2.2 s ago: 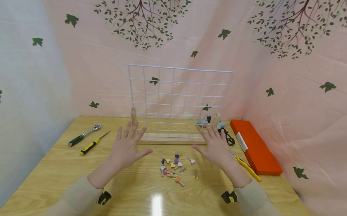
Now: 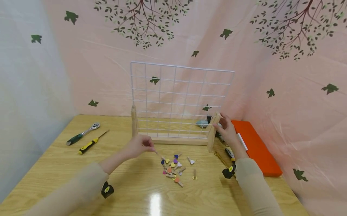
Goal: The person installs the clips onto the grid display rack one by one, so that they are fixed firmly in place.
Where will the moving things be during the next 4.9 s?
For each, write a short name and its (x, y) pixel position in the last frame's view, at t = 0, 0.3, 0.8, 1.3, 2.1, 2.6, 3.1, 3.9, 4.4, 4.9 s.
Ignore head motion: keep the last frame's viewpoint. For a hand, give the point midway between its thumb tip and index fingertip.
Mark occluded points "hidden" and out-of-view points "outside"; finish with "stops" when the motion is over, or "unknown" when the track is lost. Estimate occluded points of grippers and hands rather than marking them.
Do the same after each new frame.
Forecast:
white heart wooden clip: (156, 152) (138, 120) (128, 103) stops
navy heart wooden clip: (163, 163) (163, 163) (163, 163) (163, 163) (163, 163) (163, 165) (152, 135) (128, 95) stops
left hand: (155, 149) (137, 116) (125, 100) (128, 101) (164, 159) (163, 163) (152, 135) (125, 92) (127, 92) (149, 126)

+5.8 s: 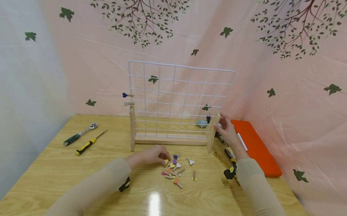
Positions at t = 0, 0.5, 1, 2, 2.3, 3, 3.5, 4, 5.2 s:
yellow heart wooden clip: (165, 161) (161, 155) (150, 120) (127, 83) stops
pink heart wooden clip: (165, 173) (165, 173) (165, 173) (165, 173) (165, 173) (165, 173) (166, 173) (163, 166) (121, 68)
left hand: (169, 162) (163, 158) (148, 118) (124, 80) (125, 80) (164, 151) (167, 175) (165, 166) (118, 64)

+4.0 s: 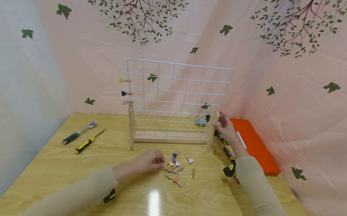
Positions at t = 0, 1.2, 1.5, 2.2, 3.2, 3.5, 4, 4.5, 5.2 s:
pink heart wooden clip: (163, 164) (119, 66) (125, 66) stops
yellow heart wooden clip: (169, 178) (169, 178) (169, 178) (169, 178) (170, 179) (170, 179) (161, 141) (140, 75) (138, 58)
left hand: (164, 165) (116, 62) (122, 63) (127, 72) (173, 181) (173, 179) (165, 143) (142, 70) (139, 49)

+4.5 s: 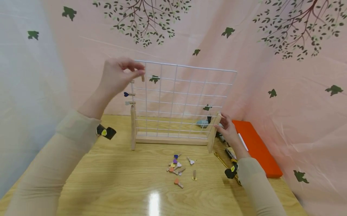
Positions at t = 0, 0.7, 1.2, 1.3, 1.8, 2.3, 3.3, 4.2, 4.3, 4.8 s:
yellow heart wooden clip: (143, 76) (141, 59) stops
orange heart wooden clip: (172, 171) (172, 171) (172, 171) (172, 171) (172, 171) (173, 171) (168, 146) (154, 57) (154, 57) (155, 60)
left hand: (145, 71) (142, 51) (149, 60) (156, 74) (173, 147) (174, 171) (170, 146) (158, 49) (158, 49) (159, 53)

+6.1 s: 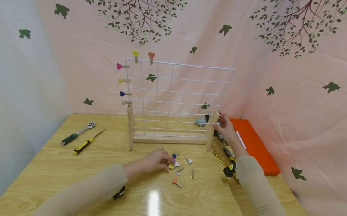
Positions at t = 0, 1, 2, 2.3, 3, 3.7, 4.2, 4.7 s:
yellow heart wooden clip: (170, 166) (167, 118) (166, 60) stops
left hand: (173, 167) (171, 116) (170, 54) (166, 54) (148, 112) (128, 125) (132, 117) (132, 118)

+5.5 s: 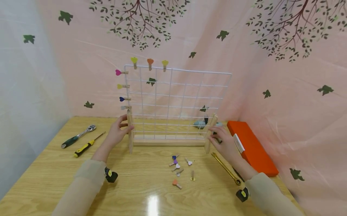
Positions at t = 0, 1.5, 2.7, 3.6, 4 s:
orange heart wooden clip: (176, 184) (184, 133) (180, 67) stops
right hand: (208, 134) (181, 133) (180, 61) (188, 167) (192, 180)

